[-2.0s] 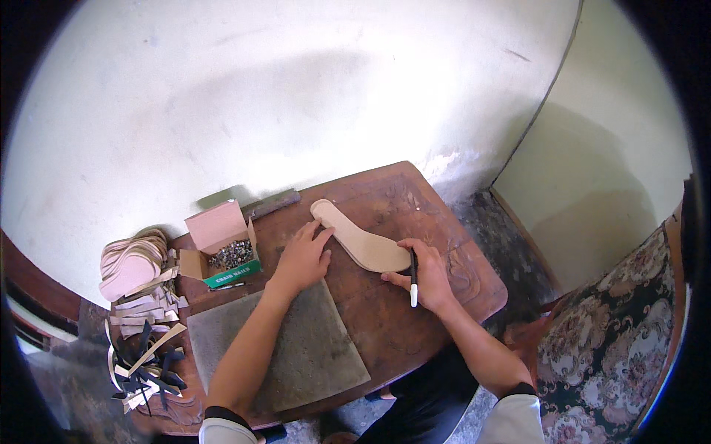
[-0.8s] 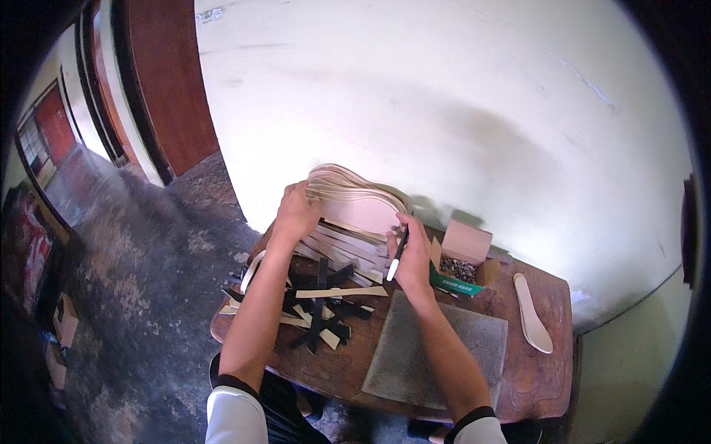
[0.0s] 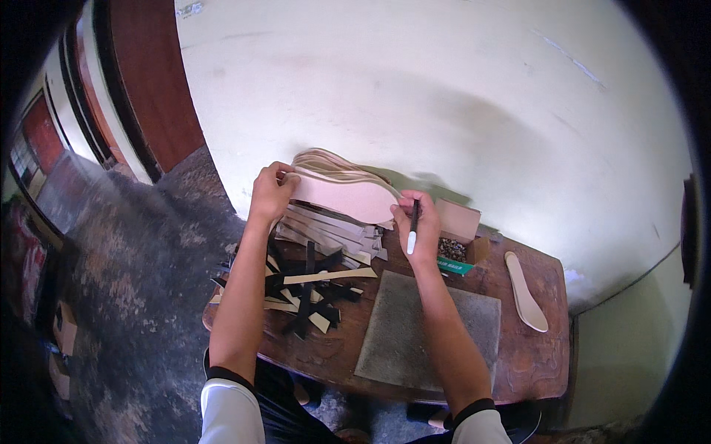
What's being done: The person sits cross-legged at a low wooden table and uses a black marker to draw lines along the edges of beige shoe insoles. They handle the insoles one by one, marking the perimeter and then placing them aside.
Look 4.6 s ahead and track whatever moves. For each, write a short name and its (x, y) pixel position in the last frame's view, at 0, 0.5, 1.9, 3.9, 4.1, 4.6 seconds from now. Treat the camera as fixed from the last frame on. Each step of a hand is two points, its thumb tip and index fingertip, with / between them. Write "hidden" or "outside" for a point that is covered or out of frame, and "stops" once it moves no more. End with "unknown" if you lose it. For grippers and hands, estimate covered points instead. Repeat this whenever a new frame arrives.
black marker with white cap: (413, 226) (403, 227) (500, 375) (468, 354) stops
beige shoe insole: (342, 196) (341, 205) (428, 328) (418, 337) stops
left hand: (295, 180)/(288, 173) (302, 186)/(299, 186) (407, 358)/(418, 339) (403, 366)/(418, 347) (403, 367)/(418, 347) unknown
right hand: (395, 207)/(404, 195) (388, 218)/(393, 200) (470, 357)/(480, 329) (438, 341)/(448, 339) stops

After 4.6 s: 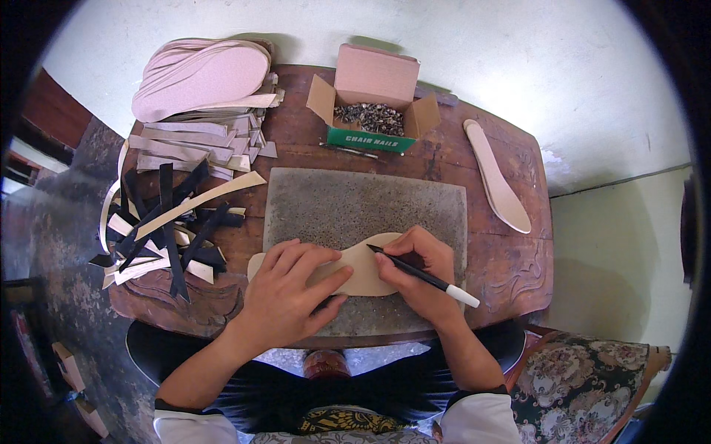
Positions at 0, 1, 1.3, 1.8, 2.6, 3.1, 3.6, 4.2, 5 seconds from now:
black marker with white cap: (424, 275) (424, 275) (431, 273) stops
right hand: (378, 259)/(391, 255) (379, 258)/(391, 254) (383, 252)/(397, 251) (384, 252)/(397, 250) (385, 252)/(398, 250) (386, 253)/(398, 251) (390, 249)/(402, 247) (398, 253)/(412, 251) (395, 250)/(408, 249)

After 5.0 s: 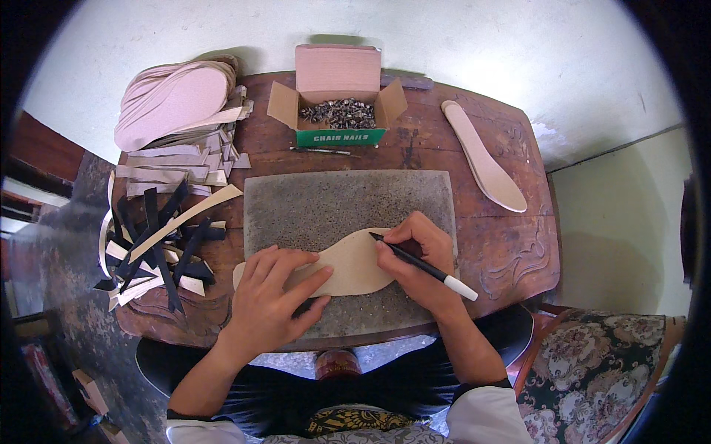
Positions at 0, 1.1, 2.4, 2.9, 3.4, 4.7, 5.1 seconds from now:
black marker with white cap: (423, 265) (426, 267) (438, 262) stops

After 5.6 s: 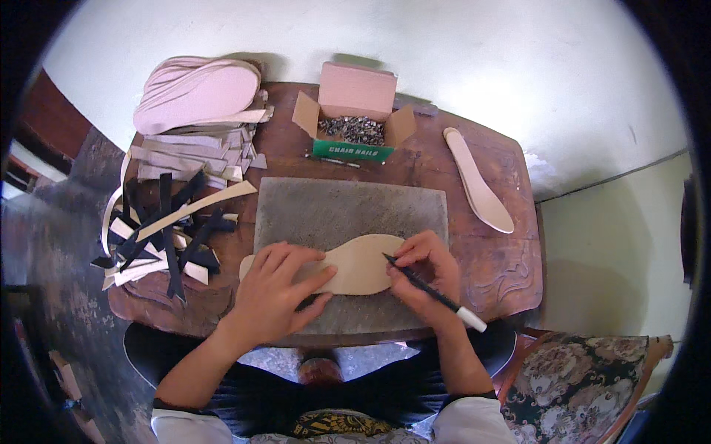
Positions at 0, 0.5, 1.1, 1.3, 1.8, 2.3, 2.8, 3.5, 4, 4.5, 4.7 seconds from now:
black marker with white cap: (434, 292) (416, 315) (418, 314) (417, 313) (417, 313) (416, 314) (426, 310) stops
right hand: (387, 269)/(400, 259) (373, 305)/(384, 298) (374, 308)/(385, 301) (374, 307)/(385, 300) (373, 307)/(386, 300) (373, 307)/(385, 301) (382, 306)/(391, 298) stops

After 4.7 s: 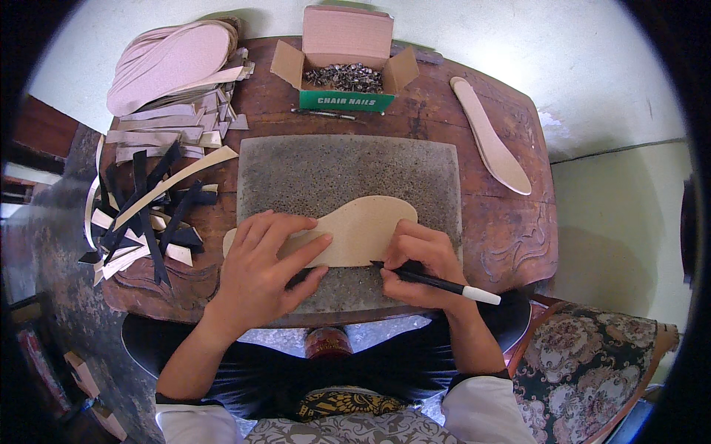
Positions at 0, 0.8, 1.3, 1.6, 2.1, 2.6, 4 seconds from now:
black marker with white cap: (435, 282) (450, 264) (456, 266) (456, 265) (456, 263) (456, 264) (465, 254)
right hand: (384, 278)/(397, 268) (398, 259)/(411, 250) (405, 264)/(416, 255) (405, 265)/(416, 256) (404, 264)/(415, 254) (403, 265)/(416, 256) (412, 254)/(425, 245)

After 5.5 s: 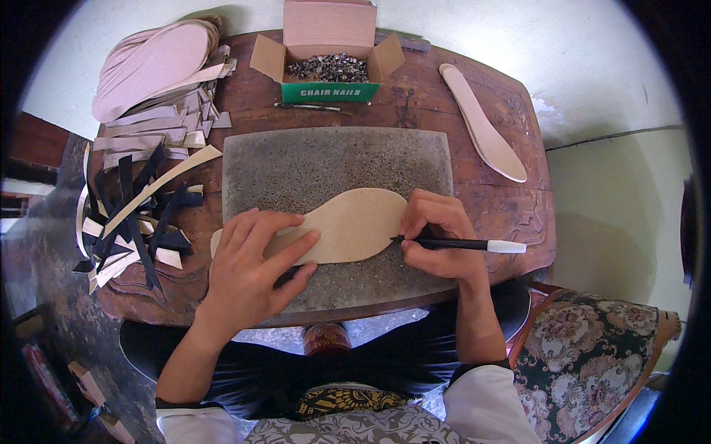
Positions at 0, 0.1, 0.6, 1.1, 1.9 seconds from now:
black marker with white cap: (459, 243) (459, 243) (458, 243) (465, 237) (447, 261)
beige shoe insole: (310, 233) (310, 233) (310, 232) (310, 233) (351, 230)
left hand: (302, 271)/(314, 237) (303, 270)/(313, 238) (303, 270)/(314, 237) (302, 271)/(314, 237) (329, 265)/(348, 231)
right hand: (405, 246)/(419, 237) (404, 247)/(418, 237) (405, 247)/(417, 237) (407, 246)/(422, 235) (407, 268)/(417, 190)

